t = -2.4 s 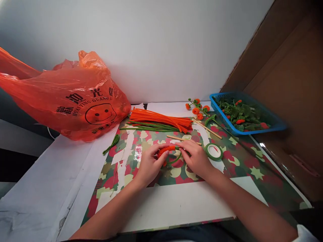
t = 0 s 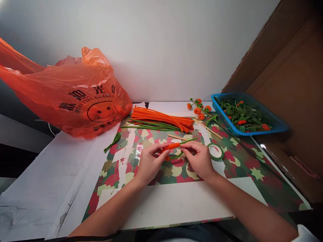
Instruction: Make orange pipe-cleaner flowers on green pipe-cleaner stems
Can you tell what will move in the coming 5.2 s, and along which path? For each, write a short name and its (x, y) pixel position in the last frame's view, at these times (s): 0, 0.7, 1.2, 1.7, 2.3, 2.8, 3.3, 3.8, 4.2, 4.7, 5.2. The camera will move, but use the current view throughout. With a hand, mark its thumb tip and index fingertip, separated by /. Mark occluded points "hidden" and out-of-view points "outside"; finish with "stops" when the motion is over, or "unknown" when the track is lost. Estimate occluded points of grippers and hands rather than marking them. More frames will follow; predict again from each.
orange pipe-cleaner flower on green stem: (171, 147) (171, 147) (170, 146) (171, 147) (172, 146) (172, 148) (173, 148) (173, 149) (175, 149) (175, 146) (179, 144)
left hand: (170, 150)/(170, 146) (173, 150)/(171, 146) (173, 150)/(171, 145) (168, 145)/(169, 143) (172, 150)/(171, 147) (172, 149)/(172, 150) (173, 151)/(173, 144) (173, 152)/(175, 146) (174, 151)/(173, 155) (168, 146)/(165, 153) (169, 148)/(166, 155)
right hand: (183, 147)/(180, 147) (176, 150)/(179, 148) (177, 149)/(179, 148) (178, 149)/(179, 148) (179, 147)/(178, 146) (181, 146)/(181, 144) (179, 148)/(178, 146) (180, 146)/(181, 149) (184, 141)/(183, 145) (190, 138)/(187, 142) (195, 136)/(191, 139)

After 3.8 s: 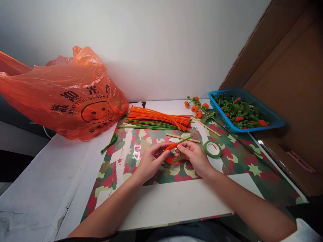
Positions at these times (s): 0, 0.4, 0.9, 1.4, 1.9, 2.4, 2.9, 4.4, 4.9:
orange pipe-cleaner flower on green stem: (171, 148) (172, 149) (172, 145) (176, 143) (169, 154) (167, 157) (167, 155) (171, 152) (175, 148)
left hand: (170, 151)/(173, 145) (171, 150)/(171, 154) (165, 145)/(162, 153) (167, 147)/(163, 154) (174, 162)/(175, 147) (170, 160)/(170, 155) (175, 162)/(170, 154) (176, 161)/(172, 150) (173, 153)/(170, 159)
right hand: (177, 145)/(178, 148) (181, 140)/(180, 144) (187, 137)/(184, 140) (191, 134)/(188, 137) (180, 142)/(176, 146) (177, 145)/(174, 149) (179, 144)/(175, 147) (183, 139)/(179, 142) (188, 135)/(185, 138)

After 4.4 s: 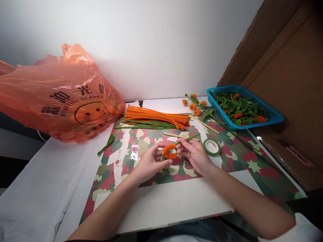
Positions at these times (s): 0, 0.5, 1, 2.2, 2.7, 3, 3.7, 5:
orange pipe-cleaner flower on green stem: (169, 151) (174, 147) (179, 150) (168, 157) (168, 157) (169, 157) (169, 157) (167, 153)
left hand: (174, 160)/(170, 149) (171, 153)/(168, 158) (173, 168)/(165, 175) (175, 157)/(175, 164) (173, 155)/(174, 164) (174, 155)/(175, 164) (174, 155)/(174, 165) (170, 151)/(169, 154)
right hand: (181, 138)/(177, 142) (186, 134)/(183, 137) (189, 133)/(185, 135) (180, 138)/(177, 142) (182, 137)/(179, 141) (183, 136)/(181, 141) (184, 135)/(182, 139) (175, 146)/(176, 150)

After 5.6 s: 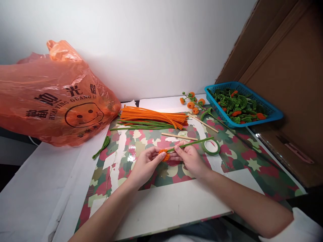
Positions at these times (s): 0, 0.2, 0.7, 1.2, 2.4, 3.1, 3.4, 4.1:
orange pipe-cleaner flower on green stem: (164, 155) (164, 155) (164, 154) (161, 157) (167, 158) (171, 160) stops
left hand: (168, 152)/(166, 156) (166, 152)/(166, 155) (170, 159)/(168, 151) (165, 156)/(165, 158) (168, 153)/(167, 157) (170, 158)/(169, 163) stops
right hand: (174, 145)/(176, 149) (173, 146)/(175, 150) (172, 151)/(173, 152) (170, 154)/(170, 155) (170, 157)/(169, 156) (172, 158)/(173, 160) (171, 159)/(173, 161) (171, 159)/(169, 160)

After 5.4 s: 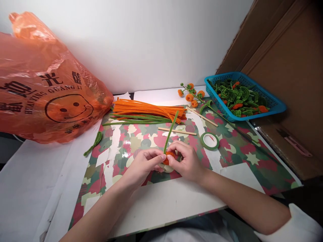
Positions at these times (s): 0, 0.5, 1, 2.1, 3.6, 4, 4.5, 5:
orange pipe-cleaner flower on green stem: (170, 157) (168, 159) (164, 147) (174, 147) (165, 144) (169, 145) (167, 146) (168, 149)
left hand: (167, 155)/(165, 162) (169, 156)/(168, 160) (170, 157)/(171, 156) (167, 159)/(175, 164) (166, 152)/(167, 158) (167, 153)/(170, 152) (164, 150)/(165, 154) (155, 143)/(154, 148)
right hand: (169, 156)/(170, 158) (166, 158)/(168, 157) (171, 138)/(167, 141) (177, 134)/(171, 137) (177, 136)/(174, 137) (178, 135)/(177, 137) (176, 141)/(178, 141) (180, 152)/(174, 156)

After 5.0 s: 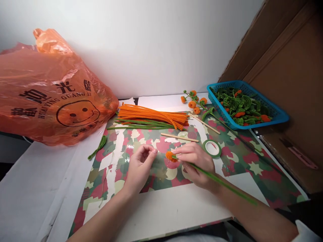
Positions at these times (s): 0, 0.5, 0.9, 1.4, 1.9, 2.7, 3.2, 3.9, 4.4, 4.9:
orange pipe-cleaner flower on green stem: (172, 157) (166, 154) (164, 157) (167, 157) (166, 154) (167, 155) (169, 156) stops
left hand: (158, 150)/(157, 154) (162, 153)/(165, 151) (162, 153)/(161, 156) (165, 157)/(167, 158) (161, 149)/(164, 155) (164, 153)/(164, 155) (166, 156)/(164, 154) (165, 156)/(163, 153) (168, 160)/(160, 158) (165, 156)/(165, 154)
right hand: (183, 160)/(177, 164) (176, 166)/(171, 168) (175, 163)/(173, 166) (178, 158)/(174, 160) (176, 153)/(175, 155) (175, 149)/(179, 151) (176, 149)/(178, 150) (173, 155)/(178, 153) stops

